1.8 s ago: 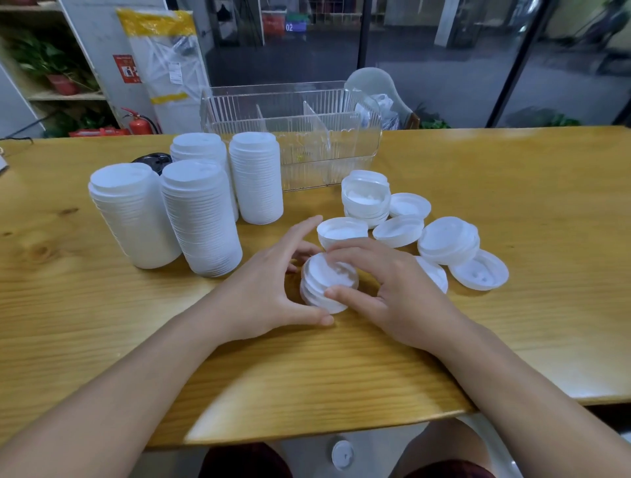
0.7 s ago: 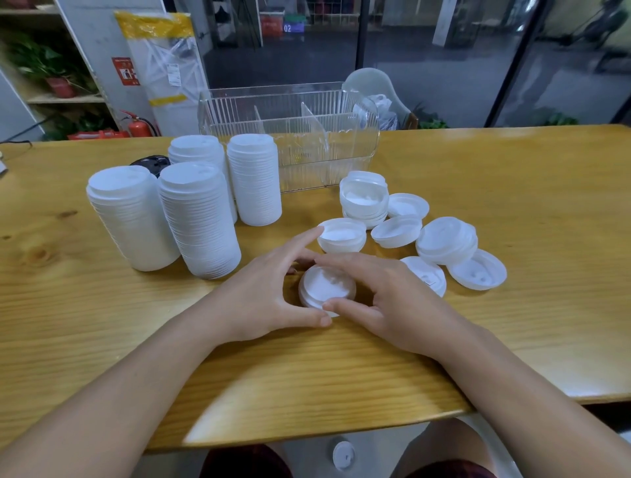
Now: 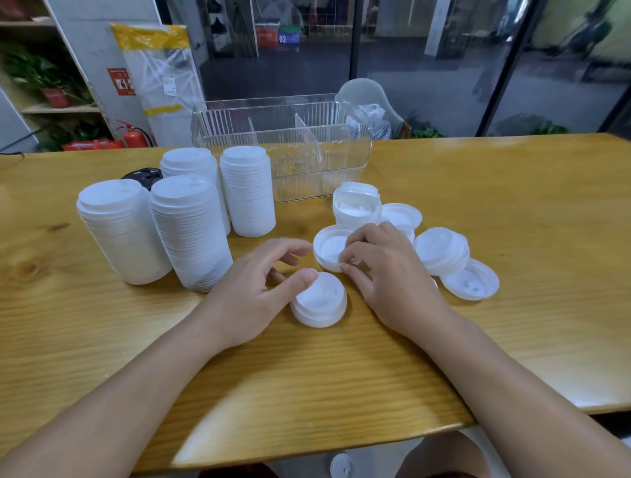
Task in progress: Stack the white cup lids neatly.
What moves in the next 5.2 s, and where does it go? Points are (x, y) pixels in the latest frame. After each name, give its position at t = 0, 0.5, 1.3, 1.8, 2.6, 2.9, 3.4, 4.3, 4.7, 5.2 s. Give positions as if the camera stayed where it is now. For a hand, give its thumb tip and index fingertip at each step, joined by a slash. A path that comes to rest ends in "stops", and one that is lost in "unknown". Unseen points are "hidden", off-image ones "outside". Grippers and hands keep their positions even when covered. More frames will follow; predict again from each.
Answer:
white cup lid: (334, 243) (338, 244) (322, 250) (320, 260) (322, 290) (323, 292) (325, 294) (325, 294) hidden hidden
white cup lid: hidden hidden hidden (348, 245) (342, 249) (344, 241) (343, 235) (306, 247) (321, 276) (325, 291)
white cup lid: hidden hidden hidden hidden hidden (347, 261) (347, 261) (347, 261) (344, 256) (353, 245)
left hand: (312, 271)/(313, 250) (311, 273)/(319, 247) (327, 283)/(317, 218) (329, 290)/(317, 231) (325, 314)/(330, 267) (328, 313)/(330, 270) (326, 286)/(313, 228) (315, 274)/(301, 224) (326, 298)/(321, 259) (332, 315)/(325, 275)
right hand: (349, 265)/(349, 265) (348, 263)/(350, 258) (348, 246)/(349, 223) (347, 252)/(345, 239) (360, 268)/(358, 268) (360, 254)/(360, 258) (373, 239)/(366, 233) (370, 251)/(362, 238) (360, 279)/(359, 274) (362, 252)/(365, 257)

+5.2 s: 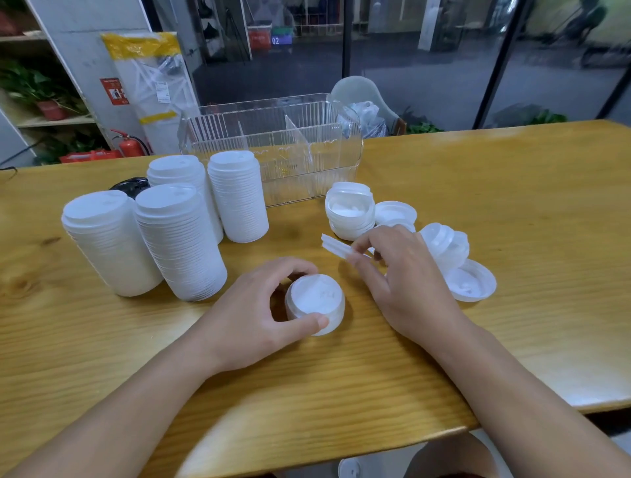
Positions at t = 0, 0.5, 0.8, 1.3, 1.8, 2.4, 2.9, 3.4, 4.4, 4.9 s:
white cup lid: (340, 248) (345, 244) (332, 262) (314, 266) (310, 285) (318, 294) (329, 269) stops
white cup lid: hidden hidden hidden hidden hidden hidden (409, 287) (386, 263) (370, 256) (370, 256)
pile of white cup lids: (444, 246) (444, 246) (444, 246) (444, 246) (444, 246) (444, 246) (431, 250) (396, 220) (379, 224) (370, 225)
left hand: (325, 320)/(317, 279) (326, 322)/(319, 275) (321, 296)/(313, 224) (329, 305)/(304, 246) (331, 322)/(320, 261) (339, 331)/(326, 271) (356, 315)/(343, 262) (356, 294)/(344, 252) (343, 283)/(329, 241) (325, 250)/(309, 184)
right hand: (354, 254)/(357, 258) (365, 240)/(365, 251) (362, 237)/(349, 245) (338, 267)/(334, 242) (350, 261)/(345, 258) (354, 258)/(353, 253) (380, 289)/(407, 222) (379, 280)/(401, 210) (347, 227)/(350, 222) (363, 192)/(353, 198)

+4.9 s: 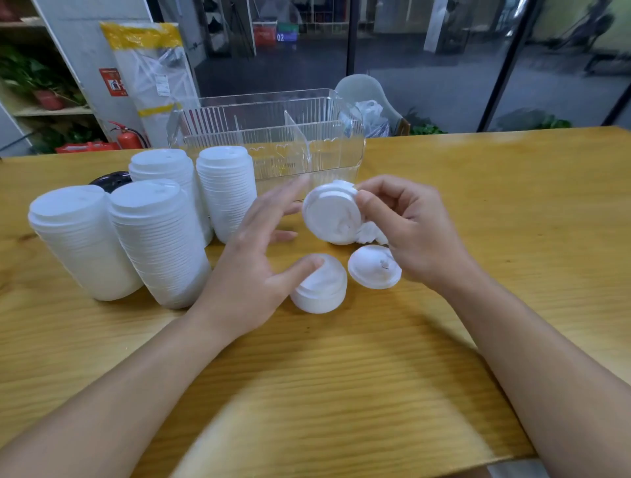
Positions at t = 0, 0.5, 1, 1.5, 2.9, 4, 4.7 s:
white cup lid: (331, 214) (325, 244) (315, 267) (319, 271) hidden hidden hidden
white cup lid: hidden hidden (330, 208) (332, 211) (328, 247) (322, 272) (323, 272)
white cup lid: hidden hidden hidden hidden hidden (336, 214) (346, 205)
left hand: (321, 259)/(304, 185) (325, 273)/(322, 216) (320, 289)/(320, 250) (323, 290)/(326, 251) (331, 284)/(332, 217) (333, 305)/(327, 252) (317, 258)/(305, 204)
right hand: (364, 196)/(353, 202) (353, 207)/(338, 206) (345, 233)/(338, 222) (351, 222)/(349, 229) (355, 217)/(337, 217) (357, 227)/(354, 233) (375, 192)/(363, 196)

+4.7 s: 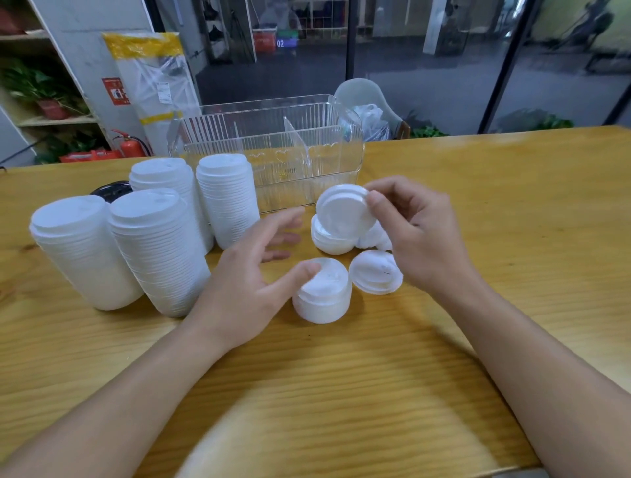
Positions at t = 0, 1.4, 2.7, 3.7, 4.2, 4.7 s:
white cup lid: (345, 211) (316, 268) (326, 276) hidden hidden hidden
white cup lid: hidden (336, 224) (337, 220) (309, 255) (323, 274) (324, 275)
left hand: (317, 265)/(304, 210) (325, 295)/(313, 254) (313, 267)/(304, 200) (324, 281)/(308, 230) (337, 300)/(329, 256) (336, 304)/(327, 260)
right hand: (375, 198)/(363, 202) (356, 244)/(350, 224) (371, 201)/(357, 204) (359, 218)/(344, 222) (340, 248)/(335, 234) (349, 252)/(346, 251)

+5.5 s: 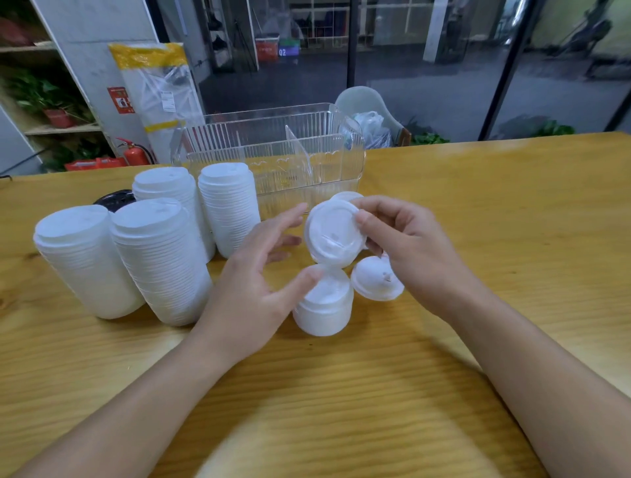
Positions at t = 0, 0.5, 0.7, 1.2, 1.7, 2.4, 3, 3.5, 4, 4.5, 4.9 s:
white cup lid: (334, 232) (312, 245) (318, 259) (316, 272) (324, 284) (326, 286) (326, 286) hidden hidden hidden hidden
white cup lid: hidden hidden hidden (333, 241) (329, 243) (340, 216) (308, 244) (316, 270) (323, 282) stops
white cup lid: hidden hidden hidden hidden hidden (339, 253) (339, 253) (339, 253) (330, 248) (333, 245) (306, 237)
left hand: (319, 269)/(304, 210) (329, 283)/(290, 226) (341, 290)/(316, 221) (328, 290)/(312, 251) (339, 309)/(324, 268) (308, 251)/(303, 218) (323, 270)/(302, 217) (327, 295)/(322, 247) (334, 311)/(332, 261) (326, 274)/(322, 249) (305, 253)/(304, 227)
right hand: (362, 217)/(347, 216) (335, 254)/(325, 231) (341, 251)/(320, 237) (351, 255)/(341, 240) (349, 257)/(350, 264) (363, 224)/(362, 233) (354, 234)/(343, 238) (343, 269)/(336, 260) (346, 265)/(342, 266) (344, 257)/(352, 264) (336, 260)/(333, 255)

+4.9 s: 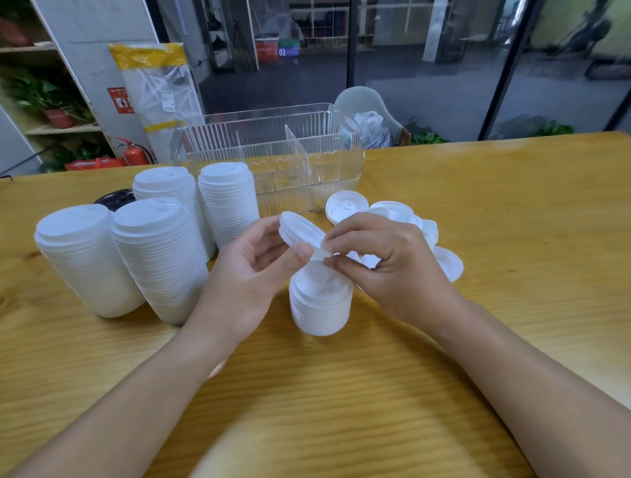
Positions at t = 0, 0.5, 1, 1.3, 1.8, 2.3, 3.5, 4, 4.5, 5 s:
white cup lid: (305, 236) (293, 233) (321, 271) (323, 277) (321, 281) (321, 281) hidden hidden hidden hidden
white cup lid: hidden (334, 253) (337, 243) (349, 224) (342, 220) (324, 238) (319, 276) (319, 276) hidden hidden
white cup lid: (369, 279) (369, 279) (369, 279) (369, 279) (369, 279) (369, 279) (369, 279) (378, 279) (314, 278) (311, 282)
left hand: (304, 252)/(303, 226) (305, 260)/(293, 209) (326, 299)/(331, 244) (325, 309)/(336, 255) (328, 302)/(314, 235) (306, 267)/(301, 223) (341, 324)/(309, 227) (343, 304)/(321, 254) (349, 319)/(323, 266) (347, 320)/(323, 266)
right hand: (335, 258)/(331, 254) (346, 263)/(338, 244) (349, 257)/(348, 259) (355, 230)/(362, 233) (368, 224)/(357, 195) (333, 260)/(337, 222) (377, 282)/(382, 258) (368, 283)/(387, 265) (334, 288)/(342, 239) (331, 289)/(332, 244)

